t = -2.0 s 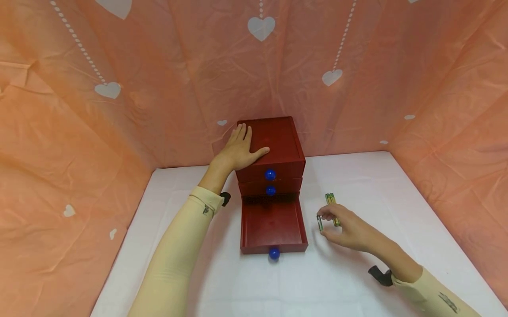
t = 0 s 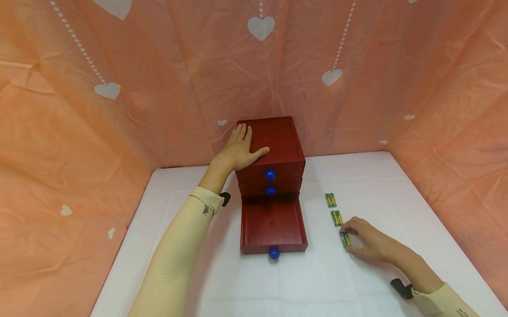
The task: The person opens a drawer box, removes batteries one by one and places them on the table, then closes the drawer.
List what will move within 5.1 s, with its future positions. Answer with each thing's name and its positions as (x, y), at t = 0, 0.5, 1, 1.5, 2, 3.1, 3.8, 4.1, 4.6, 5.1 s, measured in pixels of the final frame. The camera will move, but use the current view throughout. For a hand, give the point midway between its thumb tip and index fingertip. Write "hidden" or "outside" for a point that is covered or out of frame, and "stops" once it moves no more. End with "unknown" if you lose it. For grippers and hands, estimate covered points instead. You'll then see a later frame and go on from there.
right hand: (339, 242) (339, 243) (339, 243) (339, 242) (335, 238) (303, 242) (288, 263) (284, 270) (278, 269) (276, 266)

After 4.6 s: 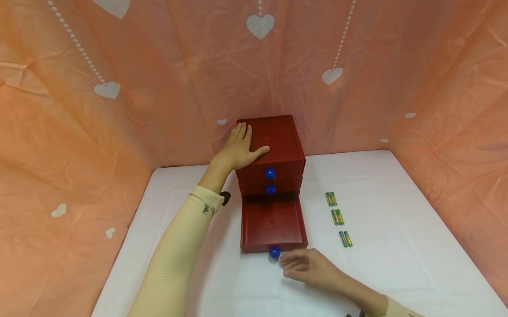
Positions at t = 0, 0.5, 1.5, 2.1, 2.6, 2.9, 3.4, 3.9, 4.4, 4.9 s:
red drawer with blue knob: (273, 225) (273, 225) (274, 225) (274, 222) (273, 218) (273, 216) (272, 212) (271, 208) (272, 204) (272, 202)
right hand: (278, 268) (276, 265) (275, 259) (275, 252) (274, 248) (274, 244) (272, 234) (271, 226) (271, 218) (270, 213)

